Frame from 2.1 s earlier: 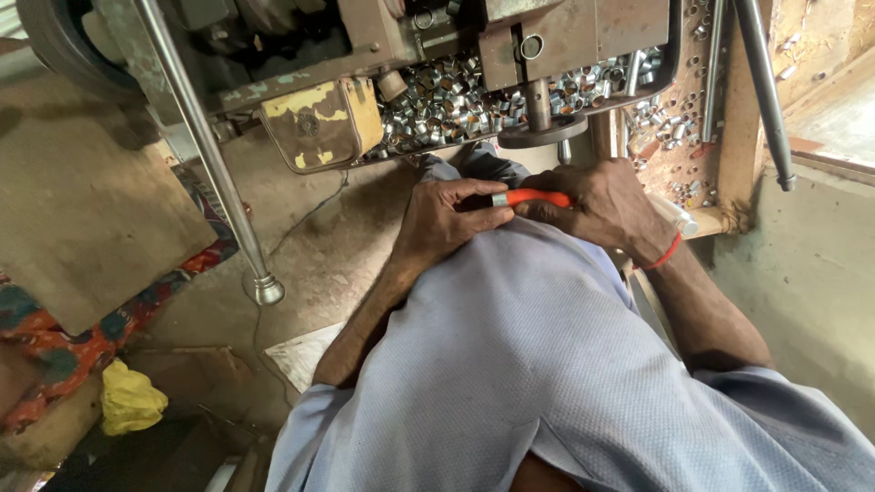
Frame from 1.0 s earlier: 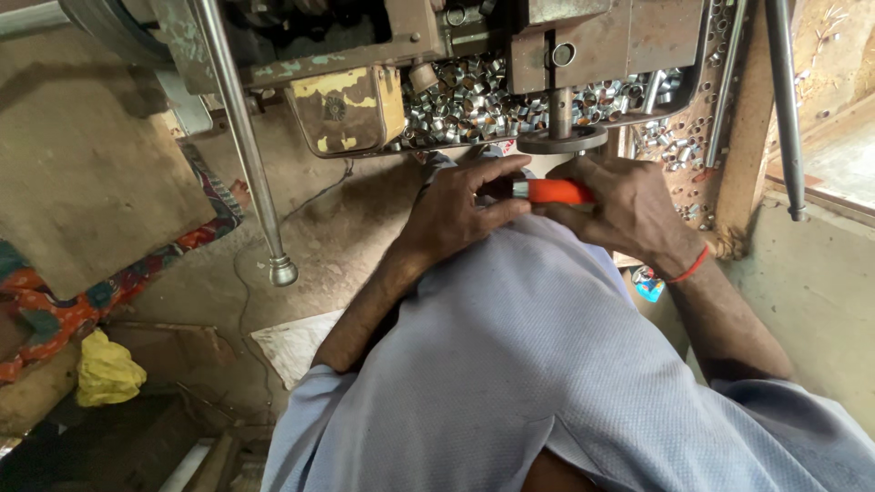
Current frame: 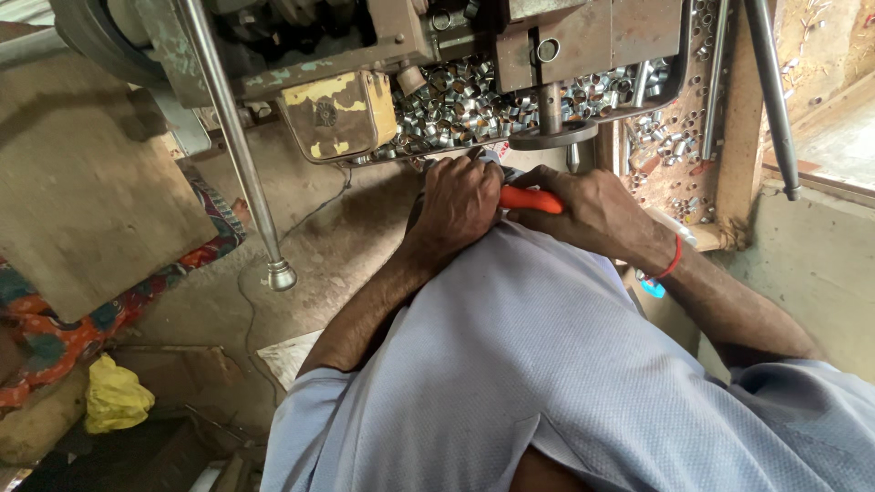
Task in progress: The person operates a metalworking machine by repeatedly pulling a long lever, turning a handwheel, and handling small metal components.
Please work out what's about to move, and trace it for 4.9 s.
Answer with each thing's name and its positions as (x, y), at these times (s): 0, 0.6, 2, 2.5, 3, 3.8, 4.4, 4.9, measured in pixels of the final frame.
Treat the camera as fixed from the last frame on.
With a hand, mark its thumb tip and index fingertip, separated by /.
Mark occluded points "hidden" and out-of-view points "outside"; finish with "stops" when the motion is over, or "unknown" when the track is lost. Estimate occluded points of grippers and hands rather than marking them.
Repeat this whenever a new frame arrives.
orange-handled hand tool: (529, 200) (544, 208) (603, 117) hidden hidden hidden hidden hidden
long steel lever with knob: (234, 137) (234, 137) (234, 137) (234, 137) (234, 137) (225, 95) (235, 100) (218, 108)
left hand: (495, 180)/(497, 168) (494, 187)/(493, 186) (441, 110)/(431, 113) (406, 145)/(381, 134) (264, 216)/(277, 197) (297, 210)/(266, 197) (306, 208)/(278, 192) (222, 246)/(245, 232)
right hand: (519, 221)/(522, 182) (530, 194)/(537, 217) (576, 105)/(599, 79) (602, 96)/(615, 85) (533, 59)/(561, 34) unknown

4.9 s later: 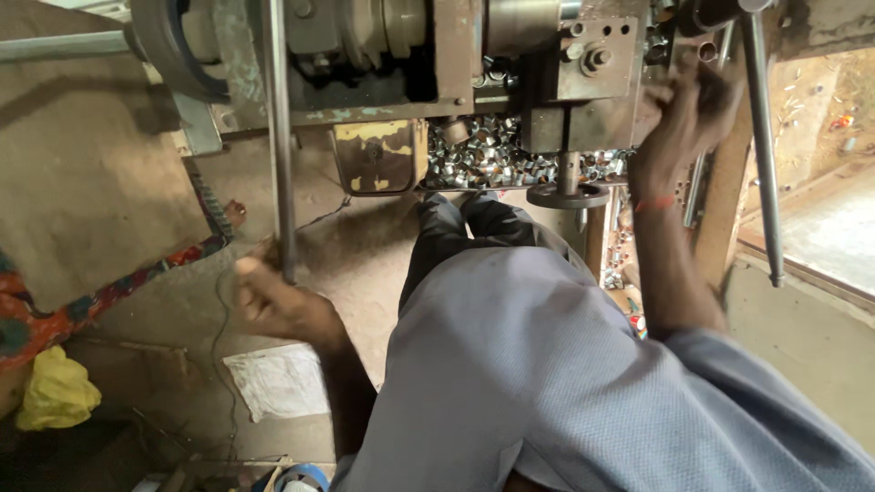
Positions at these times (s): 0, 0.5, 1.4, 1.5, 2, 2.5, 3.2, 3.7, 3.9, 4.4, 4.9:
long steel lever with knob: (280, 137) (221, 113) (192, 92) (193, 95) (194, 95) (190, 96) stops
left hand: (245, 261)/(265, 248) (94, 296)/(138, 280) (57, 283)/(82, 273) (63, 285)/(85, 273) (64, 287)/(86, 274) (59, 284)/(90, 282) (58, 282)/(92, 284) (56, 282)/(89, 283) (58, 285)/(87, 280) (58, 287)/(87, 278) (57, 282)/(76, 272)
right hand: (694, 54)/(698, 49) (577, 214)/(588, 189) (493, 193)/(501, 213) (497, 201)/(497, 222) (524, 218)/(520, 200) (552, 230)/(547, 236) (531, 218)/(530, 218) (622, 202)/(583, 218) (633, 201)/(586, 226) (642, 190)/(598, 233) (629, 191)/(591, 230)

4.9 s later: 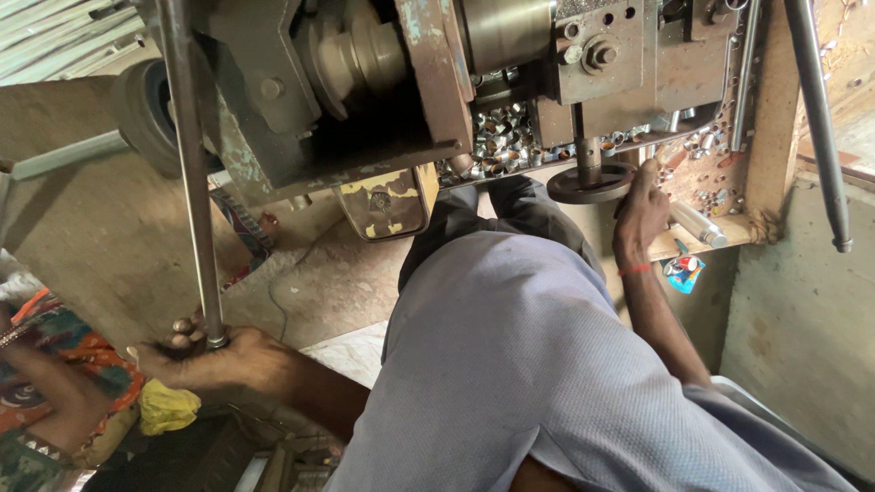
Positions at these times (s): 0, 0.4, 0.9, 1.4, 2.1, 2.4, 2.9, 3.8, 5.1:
long steel lever with knob: (193, 167) (196, 162) (215, 168) (209, 173) stops
left hand: (135, 359)/(148, 344) (134, 351)/(157, 343) (163, 348)/(184, 340) (138, 359)/(169, 350) (142, 358)/(169, 349) (142, 357)/(169, 348) (138, 354)/(168, 345) (138, 357)/(169, 345) (142, 358)/(163, 339)
right hand: (660, 157)/(623, 200) (574, 185)/(569, 192) (581, 181)/(581, 164) (595, 193)/(584, 196) (671, 149)/(628, 197) (680, 147)/(634, 191) (585, 175)/(576, 176) (590, 187)/(584, 178) (579, 174)/(585, 166)

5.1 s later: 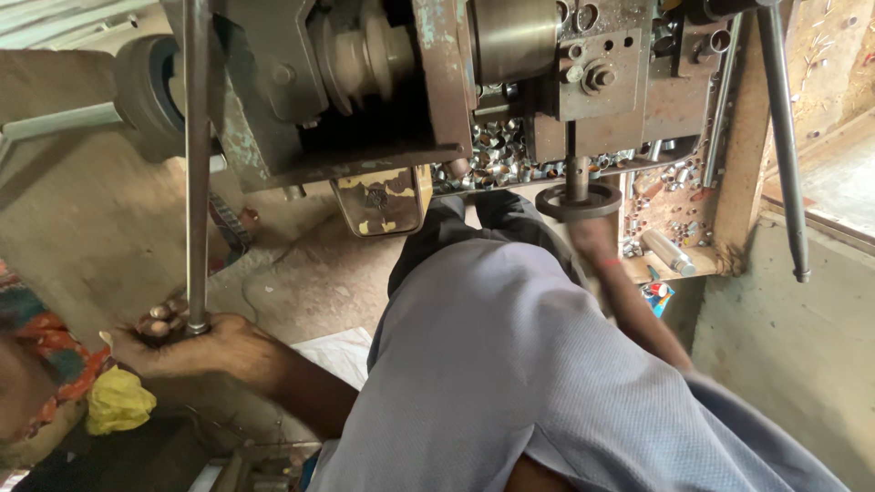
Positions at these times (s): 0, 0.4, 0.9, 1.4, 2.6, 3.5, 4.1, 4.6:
long steel lever with knob: (197, 157) (217, 162) (200, 155) (202, 155) (211, 162) (201, 157) stops
left hand: (107, 343)/(132, 325) (146, 350)/(156, 326) (110, 342)/(140, 331) (113, 347)/(144, 330) (156, 350)/(144, 335) (113, 342)/(143, 330) stops
right hand: (565, 193)/(571, 186) (550, 206)/(538, 201) (581, 206)/(564, 196) (650, 177)/(600, 189) (551, 204)/(543, 202) (628, 180)/(593, 204) (634, 182)/(595, 217) (577, 222)/(560, 220)

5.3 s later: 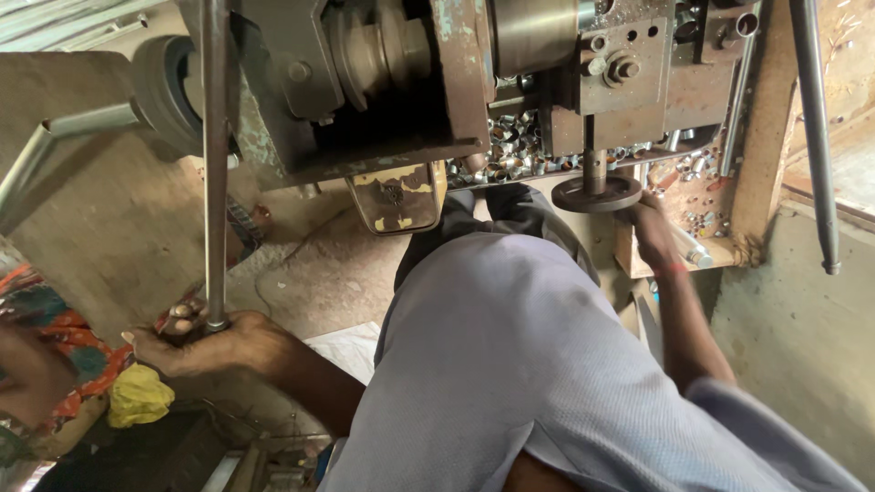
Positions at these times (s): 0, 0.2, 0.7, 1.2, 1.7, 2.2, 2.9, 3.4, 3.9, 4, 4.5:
long steel lever with knob: (216, 156) (220, 154) (234, 159) (219, 151) (215, 152) (216, 153) (238, 172) (236, 163) (224, 158) (220, 158) (217, 160)
left hand: (135, 342)/(162, 330) (143, 341)/(164, 324) (214, 317)/(169, 332) (156, 349)/(142, 326) (138, 345)/(158, 330) (146, 353)/(139, 325) (176, 338)/(148, 327) (207, 315)/(167, 343) (185, 334)/(144, 354) (151, 353)/(136, 336) (174, 337)/(137, 339)
right hand: (595, 191)/(575, 187) (564, 181)/(554, 184) (548, 203)/(552, 201) (604, 201)/(592, 188) (672, 170)/(625, 195) (681, 161)/(620, 200) (597, 206)/(577, 204) (557, 198)/(555, 192) (546, 202)/(550, 200) (557, 215)/(558, 215) (597, 192)/(577, 211)

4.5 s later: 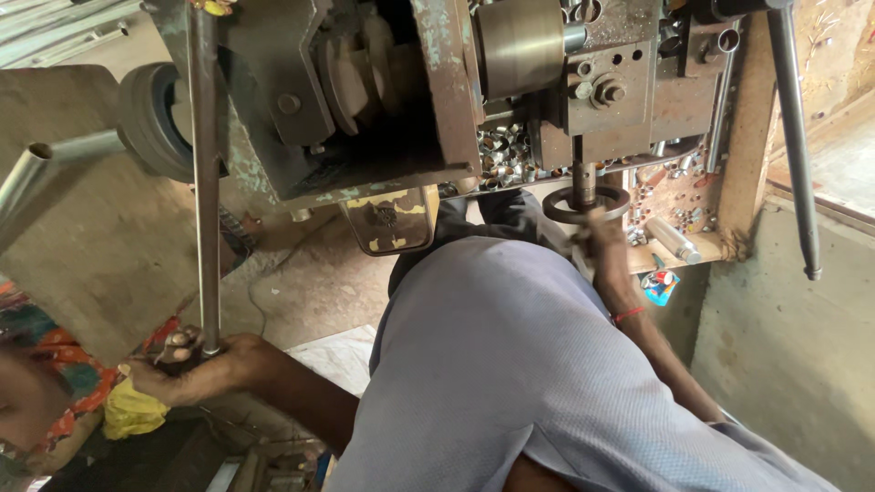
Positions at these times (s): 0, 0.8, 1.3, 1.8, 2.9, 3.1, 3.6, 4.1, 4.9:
left hand: (170, 358)/(132, 361) (149, 382)/(132, 353) (179, 345)/(137, 357) (183, 347)/(134, 371) (136, 369)/(144, 348) (131, 364)/(155, 351) (132, 365)/(149, 348) (213, 363)/(161, 353) (135, 368)/(147, 349)
right hand: (587, 199)/(568, 217) (624, 186)/(594, 220) (574, 220)/(565, 221) (549, 212)/(544, 214) (662, 174)/(612, 213) (672, 170)/(625, 215) (588, 203)/(582, 198) (559, 201)/(548, 188) (626, 186)/(594, 204)

